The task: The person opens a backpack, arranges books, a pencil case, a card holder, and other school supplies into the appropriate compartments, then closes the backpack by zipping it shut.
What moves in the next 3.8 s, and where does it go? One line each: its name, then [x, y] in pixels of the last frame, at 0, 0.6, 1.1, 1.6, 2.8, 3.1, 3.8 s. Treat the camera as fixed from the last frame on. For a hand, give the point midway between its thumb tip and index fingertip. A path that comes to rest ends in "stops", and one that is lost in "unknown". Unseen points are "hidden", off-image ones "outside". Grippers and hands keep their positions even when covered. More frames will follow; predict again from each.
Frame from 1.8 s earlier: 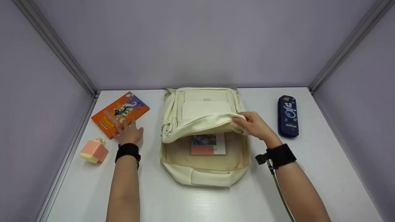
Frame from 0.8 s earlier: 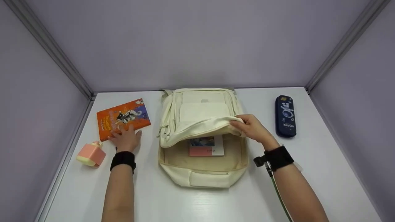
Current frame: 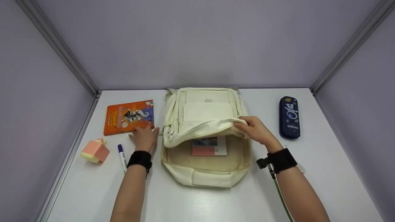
orange cartoon book: [129, 117] [135, 115] [135, 115] [137, 115] [138, 114] [137, 113] [141, 99]
left hand: [156, 125] [144, 130] [148, 131] [143, 131] [142, 130] [140, 126] [131, 109]

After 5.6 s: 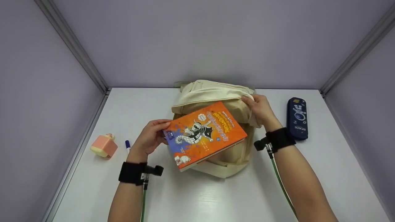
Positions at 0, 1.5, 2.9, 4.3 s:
orange cartoon book: [204, 134] [205, 136] [215, 131] [217, 137]
left hand: [174, 122] [186, 138] [198, 136] [194, 129]
right hand: [242, 100] [243, 102] [242, 105] [242, 118]

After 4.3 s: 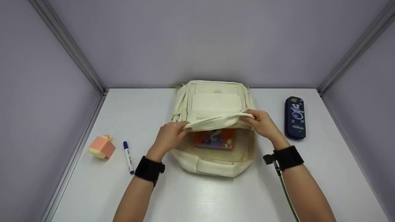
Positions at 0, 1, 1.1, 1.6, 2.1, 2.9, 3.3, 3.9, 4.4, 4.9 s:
left hand: [192, 129] [196, 147] [196, 149] [195, 154] [171, 126] [172, 124] [172, 124] [173, 121] [175, 121] [174, 124]
right hand: [241, 117] [243, 134] [243, 135] [240, 147] [232, 150] [223, 149] [222, 147] unknown

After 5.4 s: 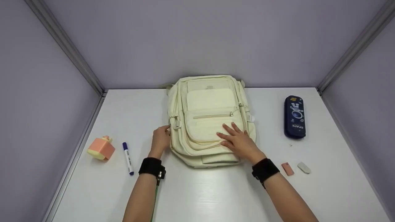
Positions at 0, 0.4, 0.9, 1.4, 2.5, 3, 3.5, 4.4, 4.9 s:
left hand: [172, 128] [172, 139] [174, 145] [174, 138] [169, 140] [172, 148] [177, 156] [191, 161] [188, 159]

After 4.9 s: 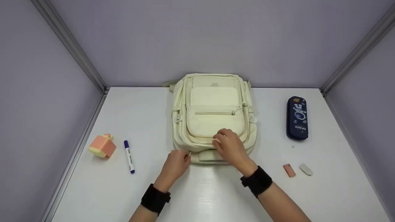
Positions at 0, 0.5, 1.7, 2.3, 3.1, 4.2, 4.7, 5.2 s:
left hand: [190, 158] [193, 159] [186, 145] [187, 139] [186, 137] [185, 139] [199, 141] [215, 146]
right hand: [213, 140] [193, 155] [191, 157] [198, 155] [222, 158] [254, 153] [250, 151] [245, 152]

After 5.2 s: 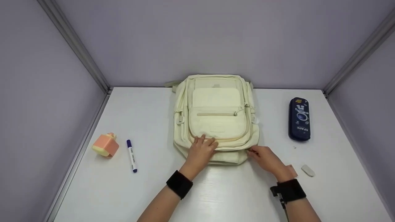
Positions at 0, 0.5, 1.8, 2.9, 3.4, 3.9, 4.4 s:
cream backpack: [216, 120] [216, 121] [214, 125] stops
left hand: [217, 146] [215, 149] [214, 157] [214, 160] [216, 153] unknown
right hand: [247, 153] [253, 148] [260, 132] [258, 124] [253, 116] stops

